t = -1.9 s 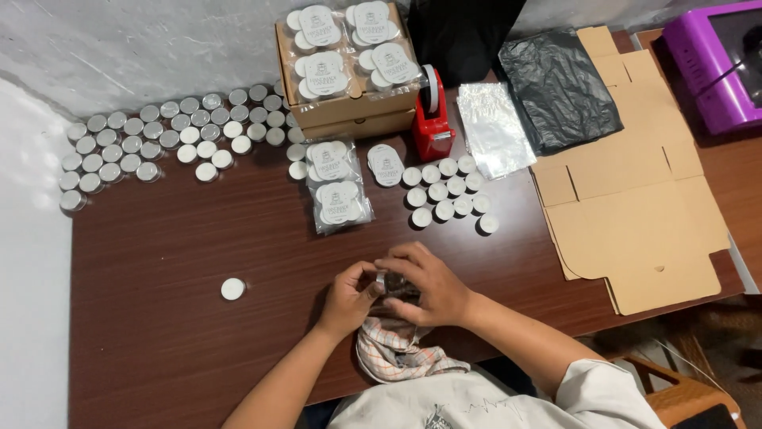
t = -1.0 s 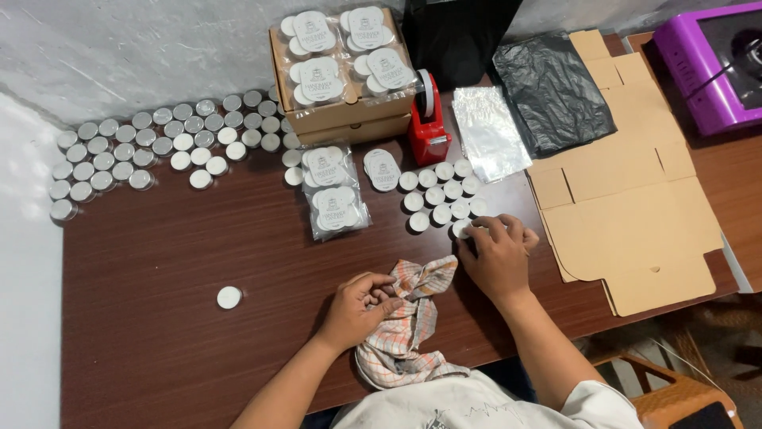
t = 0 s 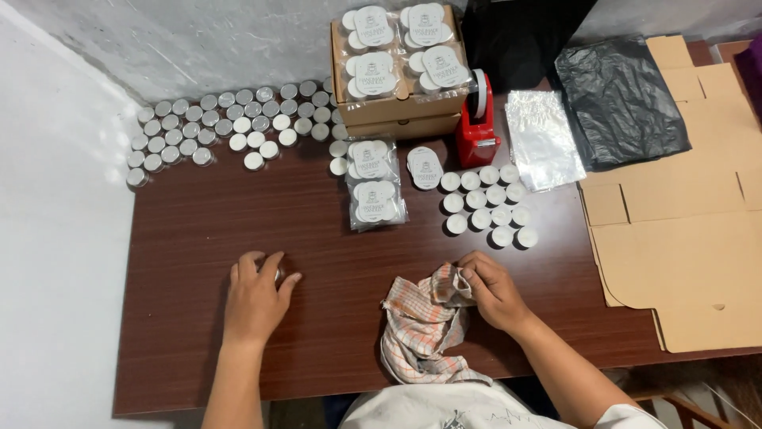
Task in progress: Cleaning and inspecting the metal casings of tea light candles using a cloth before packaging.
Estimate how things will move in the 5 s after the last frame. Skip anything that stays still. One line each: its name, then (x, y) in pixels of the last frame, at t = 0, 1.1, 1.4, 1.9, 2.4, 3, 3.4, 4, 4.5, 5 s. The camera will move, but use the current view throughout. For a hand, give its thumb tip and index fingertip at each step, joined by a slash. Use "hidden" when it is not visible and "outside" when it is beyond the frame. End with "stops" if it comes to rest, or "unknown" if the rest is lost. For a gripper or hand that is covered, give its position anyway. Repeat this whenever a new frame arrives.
checkered cloth: (423, 325) (412, 341) (411, 342) (411, 348) (411, 347) (410, 348) (411, 341) stops
tea light candle: (275, 275) (395, 267) (395, 269) (398, 275) (398, 279) (398, 273) (396, 273) (397, 276) (399, 272) (401, 283)
left hand: (295, 278)/(277, 257) (374, 239)/(403, 256) (375, 242)/(400, 262) (386, 249)/(402, 267) (388, 248)/(400, 268) (388, 249)/(400, 269) (385, 246)/(397, 263) (391, 249)/(399, 265) (400, 250)/(404, 267) (397, 246)/(409, 262)
right hand: (465, 265)/(460, 285) (404, 277)/(402, 269) (401, 278)/(394, 281) (401, 287)/(394, 288) (402, 280)/(394, 267) (400, 283)/(396, 279) (405, 268)/(404, 262) (406, 277)/(403, 275) (397, 282)/(394, 279) (407, 266)/(404, 260)

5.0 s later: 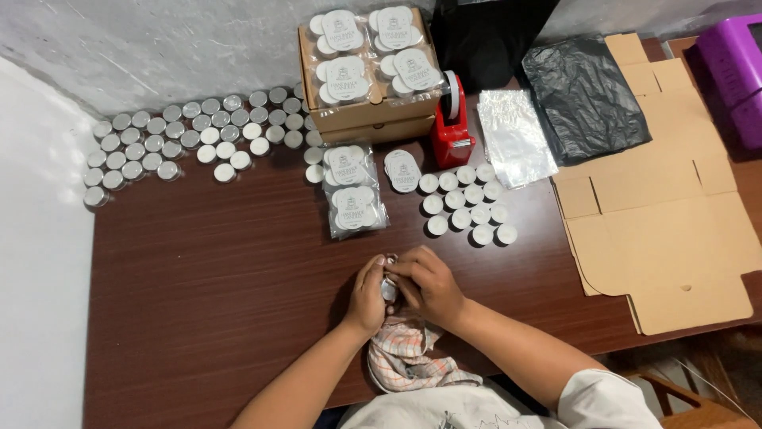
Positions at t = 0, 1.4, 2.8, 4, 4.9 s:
tea light candle: (388, 290) (386, 284) (379, 262) (383, 267) (397, 277)
left hand: (382, 252)/(395, 268) (367, 247)/(386, 274) (384, 268)/(378, 247) (395, 282)/(394, 257) (402, 275)/(404, 267)
right hand: (394, 273)/(390, 267) (398, 272)/(390, 270) (395, 286)/(389, 278) (388, 323)/(383, 258) (405, 281)/(397, 270)

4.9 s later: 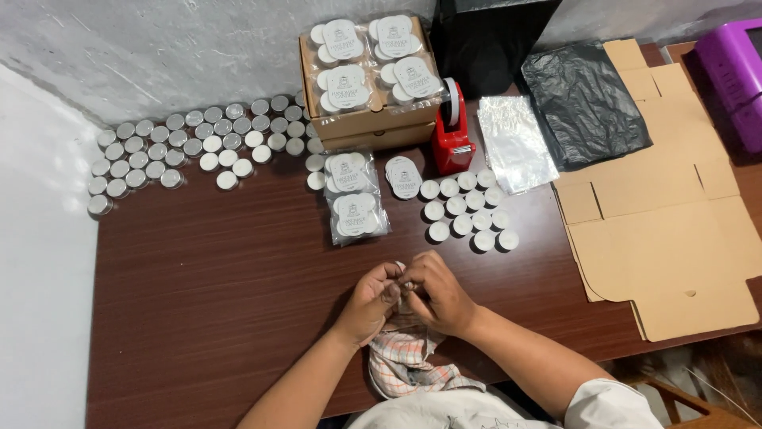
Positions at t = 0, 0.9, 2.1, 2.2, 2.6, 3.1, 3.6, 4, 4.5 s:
checkered cloth: (404, 353) (405, 345) (403, 342) (403, 342) (402, 337) (403, 345) stops
tea light candle: (398, 284) (404, 277) (398, 274) (399, 274) (392, 269) (397, 277) (395, 283) stops
left hand: (402, 282)/(405, 274) (413, 290)/(403, 271) (396, 275)/(398, 267) (398, 278)/(398, 266) (388, 274)/(392, 251) (401, 279)/(402, 262) (404, 288)/(399, 285) (401, 300)/(391, 290) (381, 283)/(392, 270)
right hand: (406, 288)/(398, 277) (408, 271)/(400, 260) (411, 273)/(398, 252) (410, 274)/(398, 252) (426, 263)/(416, 248) (406, 289)/(400, 262) (399, 299)/(395, 282) (405, 294)/(399, 292) (414, 288)/(405, 264)

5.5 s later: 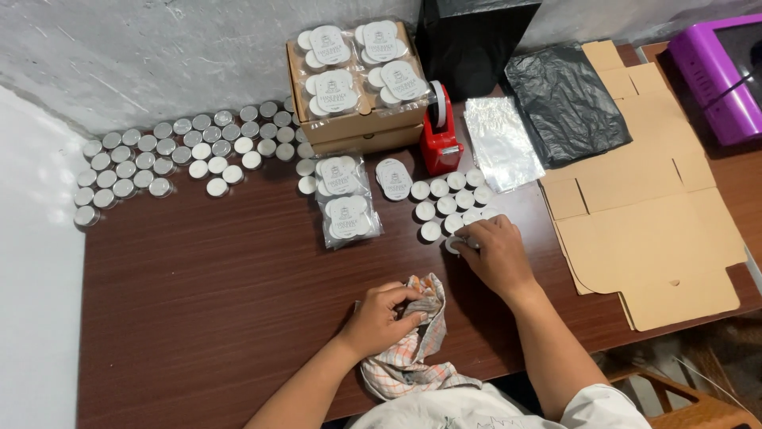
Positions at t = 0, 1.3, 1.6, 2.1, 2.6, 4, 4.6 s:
tea light candle: (307, 185) (304, 185) (293, 224) (390, 271) stops
left hand: (424, 315)/(425, 300) (309, 211)/(308, 190) (302, 231)/(293, 224) (386, 268)/(392, 253) (391, 278)/(391, 262) (398, 284)/(394, 265) (398, 290)/(391, 262)
right hand: (453, 245)/(459, 237) (398, 285)/(400, 284) (402, 281)/(401, 280) (415, 258)/(417, 253) (398, 282)/(391, 276) (405, 264)/(396, 257) (400, 287)/(391, 281)

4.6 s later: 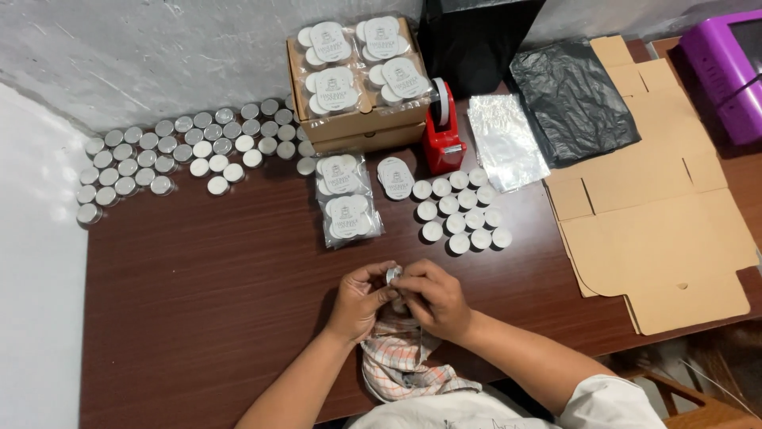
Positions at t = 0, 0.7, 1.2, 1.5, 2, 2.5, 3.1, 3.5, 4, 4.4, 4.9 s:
tea light candle: (394, 276) (395, 285) (394, 281) (378, 269) (377, 269) (377, 274) (371, 268) (385, 279) (376, 273) (374, 267) (364, 264)
left hand: (400, 290)/(394, 262) (401, 294)/(394, 260) (405, 296)/(393, 254) (380, 272)/(379, 251) (377, 279)/(377, 259) (378, 280)/(377, 259) (370, 279)/(372, 257) (387, 282)/(386, 269) (390, 277)/(388, 263) (376, 277)/(376, 257) (360, 266)/(362, 250)
right hand: (402, 287)/(394, 281) (406, 274)/(395, 275) (406, 272)/(394, 273) (392, 290)/(382, 264) (391, 327)/(381, 284) (388, 325)/(383, 267) (387, 346)/(378, 283) (387, 327)/(382, 255) (385, 352)/(378, 269) (391, 351)/(382, 278) (393, 314)/(391, 304)

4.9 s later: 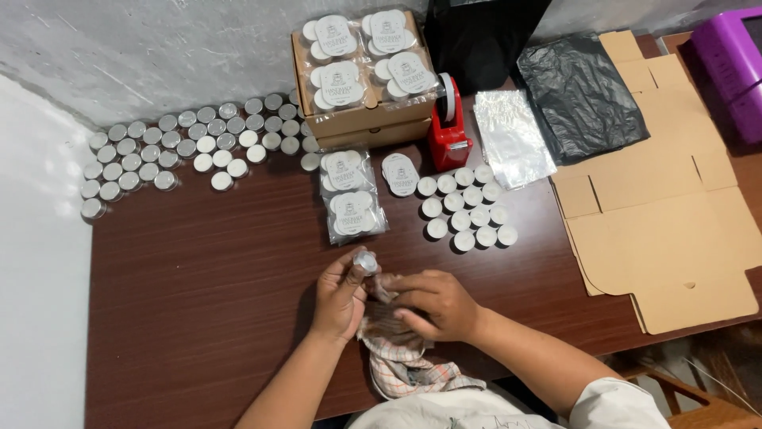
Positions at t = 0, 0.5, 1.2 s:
tea light candle: (366, 262) (415, 278) (444, 247)
left hand: (362, 264)/(364, 248) (421, 302)/(414, 274) (412, 319)/(424, 299)
right hand: (395, 313)/(393, 303) (416, 284)/(412, 268) (442, 250)/(444, 235)

